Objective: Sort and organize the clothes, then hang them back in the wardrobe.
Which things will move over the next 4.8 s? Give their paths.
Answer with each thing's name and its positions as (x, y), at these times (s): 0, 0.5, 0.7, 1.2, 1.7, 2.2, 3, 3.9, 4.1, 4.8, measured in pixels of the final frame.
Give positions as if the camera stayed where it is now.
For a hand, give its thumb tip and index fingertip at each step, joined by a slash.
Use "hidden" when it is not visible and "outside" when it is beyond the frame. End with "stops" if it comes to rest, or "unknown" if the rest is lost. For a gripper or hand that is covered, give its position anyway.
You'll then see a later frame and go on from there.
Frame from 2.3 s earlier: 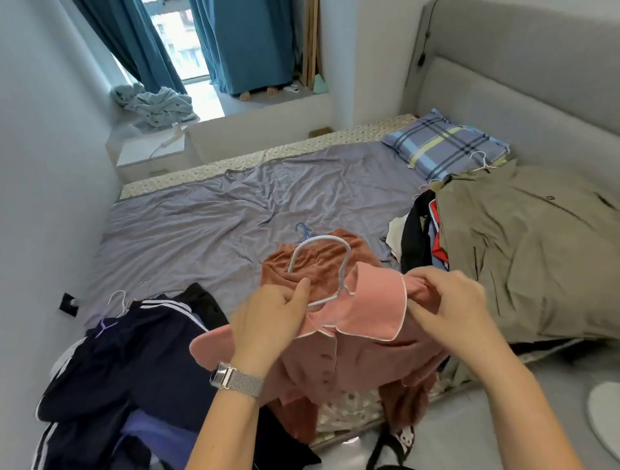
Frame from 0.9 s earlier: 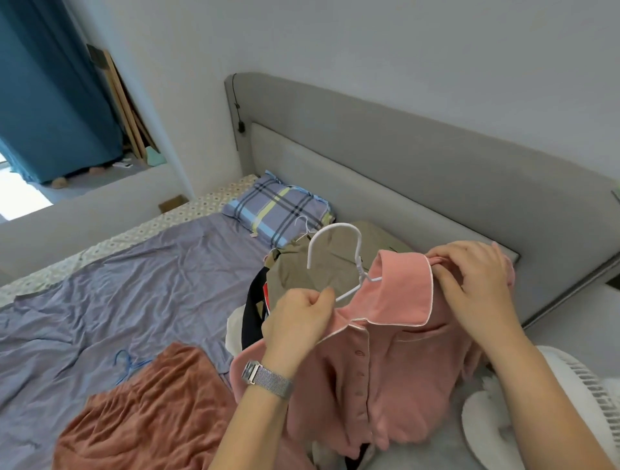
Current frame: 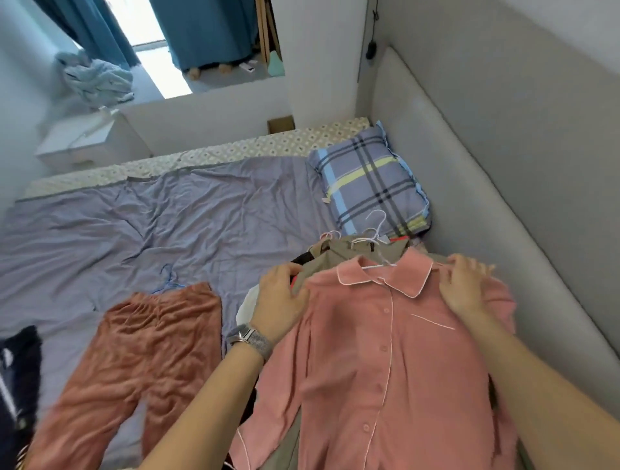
pink pajama shirt on hanger: (383, 368) (408, 338) stops
rust fleece pants on hanger: (145, 359) (145, 359) (145, 359) (145, 359) (145, 359) (139, 355) (90, 453) outside hidden outside
left hand: (306, 284)/(303, 272) (181, 349)/(181, 334) (148, 357)/(151, 343) (105, 346)/(109, 335) (127, 350)/(128, 341) (122, 360)/(124, 351) (63, 415)/(52, 434) unknown
right hand: (446, 280)/(449, 272) (281, 309)/(279, 281) (241, 325)/(244, 294) (184, 340)/(194, 321) (186, 315)/(196, 288) (187, 300)/(204, 295) (129, 424)/(148, 419) outside outside outside

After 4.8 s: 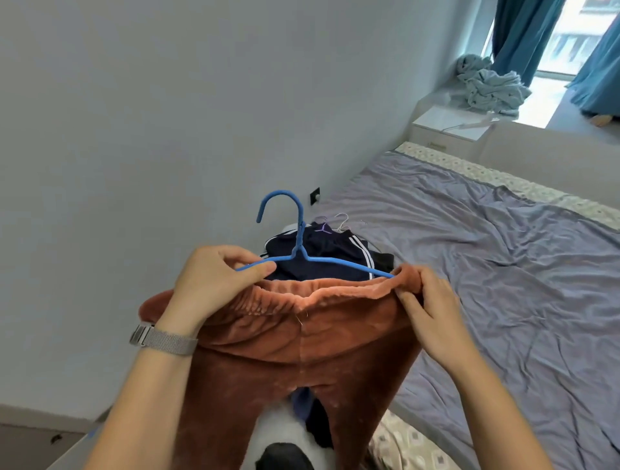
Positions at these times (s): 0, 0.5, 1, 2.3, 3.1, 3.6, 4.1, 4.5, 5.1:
rust fleece pants on hanger: (300, 359) (302, 251) (310, 277) hidden hidden hidden hidden hidden hidden
left hand: (275, 263)/(268, 264) (300, 169)/(296, 172) (318, 229)/(313, 213) outside outside outside outside outside outside
right hand: (402, 288)/(395, 277) (372, 203)/(378, 202) (364, 267)/(379, 250) outside unknown

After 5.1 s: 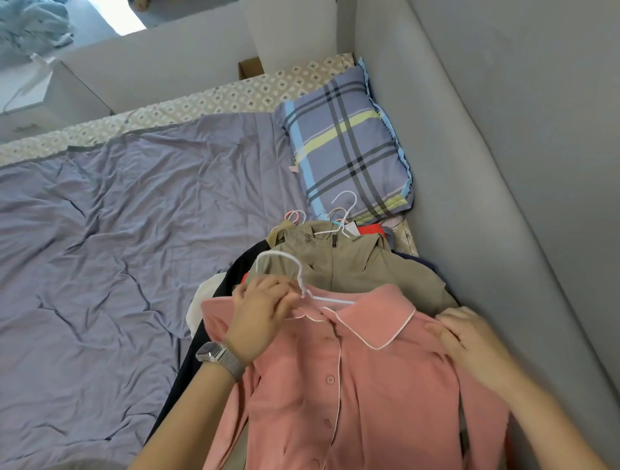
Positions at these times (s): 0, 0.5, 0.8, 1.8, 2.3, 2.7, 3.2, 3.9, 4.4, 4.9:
pink pajama shirt on hanger: (358, 388) (359, 395) (360, 395) outside outside outside outside hidden hidden hidden
khaki jacket on hanger: (354, 264) (315, 268) (302, 280) outside hidden hidden hidden hidden hidden hidden
left hand: (297, 290)/(302, 296) (275, 319)/(284, 329) (278, 331)/(280, 330) outside unknown
right hand: (426, 322)/(437, 342) (369, 297)/(387, 261) (357, 280)/(375, 304) outside unknown

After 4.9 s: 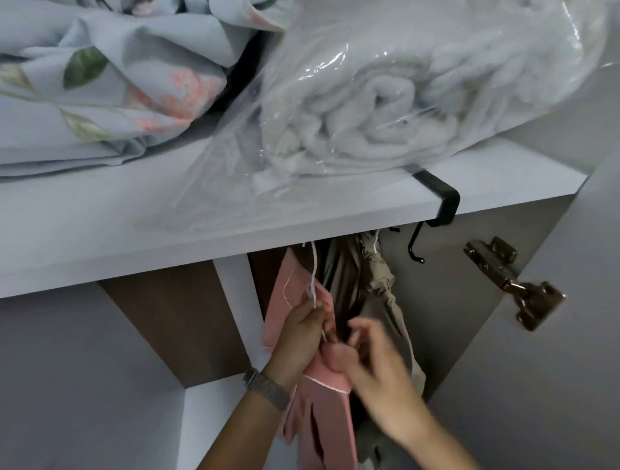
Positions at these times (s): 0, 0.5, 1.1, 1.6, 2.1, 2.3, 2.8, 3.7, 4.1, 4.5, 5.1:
pink pajama shirt on hanger: (320, 388) (360, 357) (356, 348) (342, 321) stops
left hand: (322, 308)/(329, 318) (323, 298)/(332, 287) (307, 338)/(315, 331) (396, 426)/(407, 414) outside unknown
right hand: (332, 348)/(340, 327) (402, 296)/(387, 277) (369, 329)/(375, 277) outside unknown

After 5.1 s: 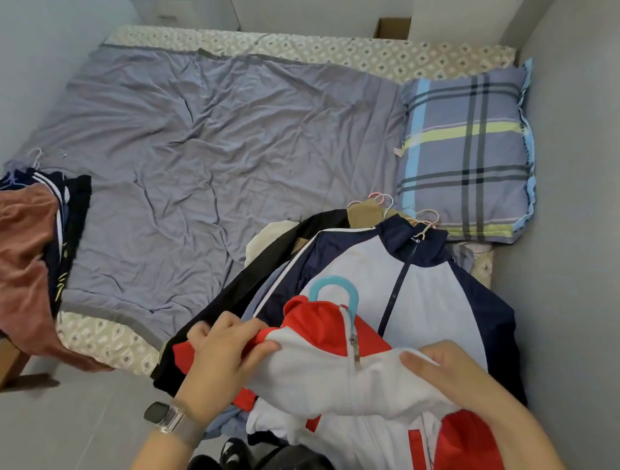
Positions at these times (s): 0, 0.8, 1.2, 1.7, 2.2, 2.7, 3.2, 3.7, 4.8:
red and white jacket on hanger: (349, 388) (348, 383) (336, 389) outside outside outside outside hidden hidden
navy and white jacket on hanger: (407, 296) (386, 289) (367, 287) (110, 382) outside outside outside hidden outside
left hand: (278, 339)/(274, 334) (258, 337)/(257, 347) (227, 361)/(231, 359) outside outside unknown
right hand: (395, 355)/(425, 376) (430, 293)/(438, 316) (400, 310)/(435, 332) outside outside unknown

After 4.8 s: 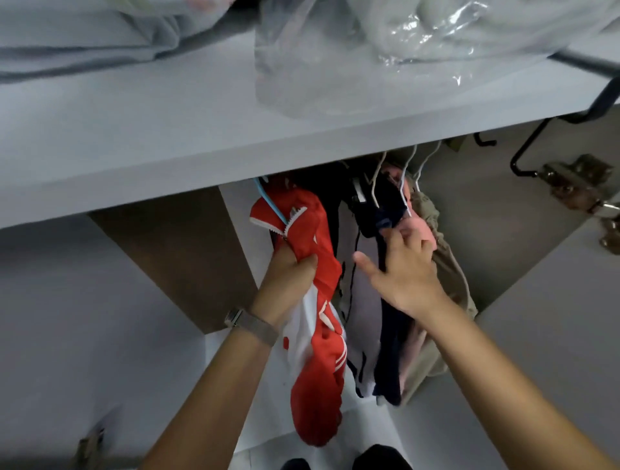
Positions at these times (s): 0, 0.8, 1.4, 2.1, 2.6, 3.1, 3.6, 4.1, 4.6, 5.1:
red and white jacket on hanger: (310, 325) (352, 293) (345, 270) (344, 278) (344, 278) hidden hidden hidden hidden hidden
left hand: (319, 251)/(317, 237) (326, 275)/(339, 268) (317, 302)/(333, 299) (427, 348)/(449, 356) unknown
right hand: (356, 252)/(381, 232) (377, 227)/(364, 231) (367, 251)/(364, 237) (511, 453)/(519, 443) unknown

